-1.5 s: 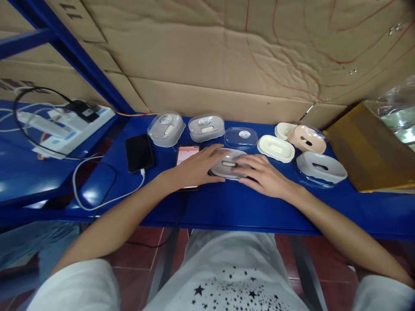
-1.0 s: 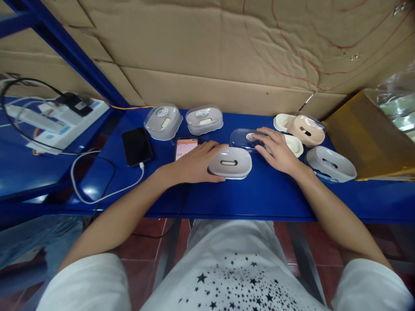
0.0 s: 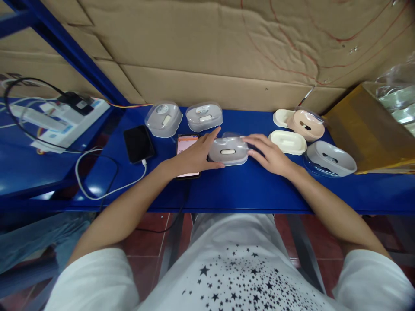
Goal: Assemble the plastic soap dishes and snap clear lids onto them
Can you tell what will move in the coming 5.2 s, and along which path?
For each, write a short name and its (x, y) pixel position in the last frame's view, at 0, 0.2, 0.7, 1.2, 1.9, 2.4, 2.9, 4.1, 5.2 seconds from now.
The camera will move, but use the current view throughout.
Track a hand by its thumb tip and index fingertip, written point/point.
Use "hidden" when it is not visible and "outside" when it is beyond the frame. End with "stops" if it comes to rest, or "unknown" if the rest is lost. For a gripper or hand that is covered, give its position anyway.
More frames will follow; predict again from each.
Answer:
grey slotted soap dish: (228, 153) (227, 153) (228, 157) (228, 154) (233, 130) stops
clear plastic lid: (232, 143) (228, 150) (229, 153) (230, 150) (234, 125) stops
cream soap dish base: (288, 143) (288, 143) (288, 143) (288, 143) (254, 155) (243, 158) (236, 158) (234, 171) (240, 158)
grey slotted soap dish: (331, 158) (331, 158) (331, 158) (331, 158) (331, 158) (312, 152) (273, 147) (234, 157) (241, 156)
clear plastic lid: (322, 170) (322, 170) (322, 170) (322, 170) (322, 170) (322, 170) (322, 170) (322, 170) (295, 151)
left hand: (226, 169)/(221, 127) (227, 169)/(224, 126) (228, 173)/(230, 134) (225, 168)/(232, 138) (223, 161)/(233, 151) (226, 173)/(225, 160) (226, 172)/(221, 158) (230, 173)/(238, 146) (228, 171)/(235, 150)
right hand: (248, 154)/(239, 140) (241, 164)/(229, 153) (240, 168)/(225, 160) (242, 163)/(225, 155) (265, 143)/(257, 134) (303, 155)/(297, 140) (266, 168)/(258, 141) (241, 173)/(227, 165) (295, 150)/(298, 139)

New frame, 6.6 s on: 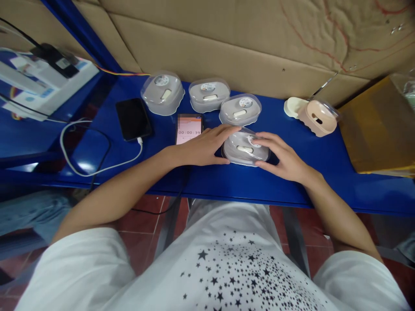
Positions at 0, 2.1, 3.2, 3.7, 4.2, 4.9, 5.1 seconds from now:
grey slotted soap dish: (245, 149) (237, 129) (225, 121) stops
clear plastic lid: (246, 144) (238, 124) (227, 116) stops
peach slotted soap dish: (318, 118) (286, 129) (257, 162) (264, 155) (277, 138) (256, 150) (252, 149)
cream soap dish base: (294, 107) (294, 107) (269, 137) (276, 141) (269, 152) (250, 152) (248, 151)
left hand: (233, 164)/(243, 128) (228, 143)/(230, 116) (237, 170)/(242, 170) (243, 166)/(246, 164) (240, 160)/(251, 152) (236, 162)/(246, 156) (235, 162)/(241, 156)
right hand: (257, 166)/(252, 141) (282, 140)/(277, 132) (274, 143)/(266, 131) (287, 153)/(279, 128) (277, 156)/(269, 140) (259, 167)/(246, 157) (264, 158)/(252, 145)

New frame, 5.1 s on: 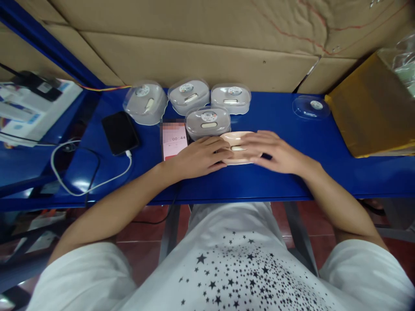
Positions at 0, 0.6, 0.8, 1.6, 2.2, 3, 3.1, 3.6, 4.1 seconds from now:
peach slotted soap dish: (237, 148) (240, 149) (239, 149) (236, 150) (237, 148) (236, 146) (237, 146) (236, 145) (262, 121)
clear plastic lid: (311, 107) (280, 117) (266, 128) (237, 144) (238, 143) (237, 142) (237, 142) (238, 141) (265, 117)
left hand: (226, 162)/(231, 156) (225, 162)/(232, 158) (225, 162)/(232, 159) (226, 164)/(240, 145) (225, 160)/(239, 142) (224, 158)/(236, 140) (224, 158)/(237, 140) (223, 156)/(241, 137) (214, 140)/(220, 117)
right hand: (254, 155)/(241, 143) (278, 129)/(281, 108) (266, 141)/(266, 117) (255, 160)/(237, 147) (251, 159)/(235, 145) (247, 162)/(239, 141) (247, 163)/(238, 141) (244, 160)/(236, 136) (262, 136)/(263, 111)

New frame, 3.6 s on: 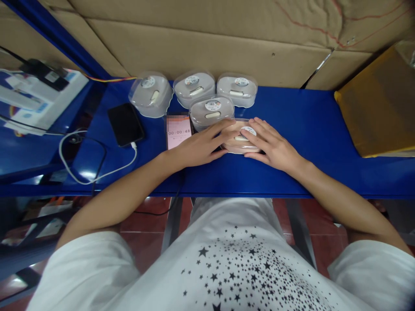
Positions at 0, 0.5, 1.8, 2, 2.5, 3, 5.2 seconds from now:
grey slotted soap dish: (237, 91) (237, 91) (237, 91) (237, 91) (237, 91) (232, 88) (252, 94)
clear plastic lid: (238, 86) (238, 86) (238, 86) (238, 86) (238, 86) (234, 83) (264, 92)
cream soap dish base: hidden hidden hidden (238, 157) (242, 146) (238, 147) (235, 154)
grey slotted soap dish: (212, 113) (216, 112) (236, 141) (237, 141) (261, 120) (275, 135) (275, 135)
clear plastic lid: (212, 108) (216, 105) (213, 122) stops
peach slotted soap dish: (241, 139) (269, 116) (293, 102) (293, 102) (293, 102) (293, 102) hidden
clear plastic lid: (244, 135) (272, 112) (297, 98) stops
grey slotted soap dish: (195, 90) (195, 90) (195, 90) (195, 90) (195, 90) (195, 90) (203, 92)
left hand: (227, 151)/(247, 132) (219, 134)/(226, 110) (231, 159)/(240, 137) (231, 159)/(241, 131) (228, 158)/(240, 141) (227, 148)/(234, 138) (203, 101)/(199, 91)
right hand: (247, 156)/(241, 130) (267, 132)/(269, 106) (244, 161)/(235, 142) (247, 158)/(239, 143) (264, 138)/(265, 125) (236, 99)/(239, 80) unknown

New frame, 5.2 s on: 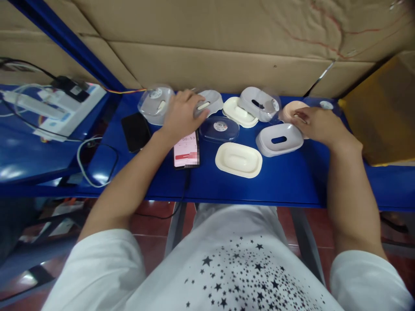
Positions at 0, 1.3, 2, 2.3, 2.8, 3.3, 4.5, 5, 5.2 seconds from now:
grey slotted soap dish: (279, 140) (279, 140) (279, 140) (279, 140) (279, 140) (279, 140) (287, 145) (304, 137) (304, 137)
peach slotted soap dish: hidden (320, 103) (339, 113) stops
cream soap dish base: hidden (296, 121) (292, 118) (290, 117) (290, 117) (292, 117) (327, 134) stops
grey slotted soap dish: (209, 103) (246, 100) stops
cream soap dish base: (203, 107) (209, 116) (209, 116) (209, 116) (209, 116) (209, 116) (260, 125) (258, 114) (257, 119)
grey slotted soap dish: (157, 105) (162, 104) (170, 101) (173, 100) (178, 98) (202, 90) (221, 104) stops
clear plastic lid: (156, 98) (160, 97) (192, 86) (214, 89) (214, 89) hidden hidden hidden hidden
cream soap dish base: hidden hidden hidden hidden (179, 102) (201, 112) (196, 102) stops
left hand: (209, 110)/(205, 101) (176, 114)/(162, 90) (200, 102)/(194, 77) (199, 99)/(195, 83) (187, 105)/(180, 104) (194, 96)/(199, 108) (222, 132)/(230, 116) (228, 138)/(234, 128) (234, 154)/(242, 145)

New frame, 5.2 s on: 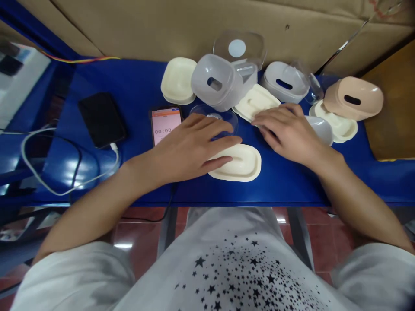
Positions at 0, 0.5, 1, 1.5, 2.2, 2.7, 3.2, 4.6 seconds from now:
cream soap dish base: (236, 162) (234, 166) (256, 171) (246, 167) (250, 168) (253, 169) hidden (247, 172)
grey slotted soap dish: (318, 131) (318, 131) (303, 127) (266, 150) (253, 159) (255, 167) (251, 163) (247, 171)
clear plastic lid: (215, 119) (215, 119) (215, 119) (215, 119) (215, 119) (215, 119) (215, 119) (259, 138)
cream soap dish base: (257, 104) (255, 109) (255, 109) (255, 109) (255, 109) (259, 113) (258, 142) (289, 114)
left hand: (230, 153)/(240, 140) (231, 186)/(250, 153) (248, 185)/(262, 170) (245, 181)/(251, 150) (242, 184)/(249, 157) (248, 189)/(250, 163) (241, 178)/(233, 141) (238, 190)/(228, 152)
right hand: (264, 129)/(246, 127) (271, 171)/(253, 171) (303, 148)/(296, 135) (269, 174)/(260, 159) (265, 189)/(252, 170) (272, 143)/(266, 128) (281, 157)/(276, 151) (272, 153)/(261, 128)

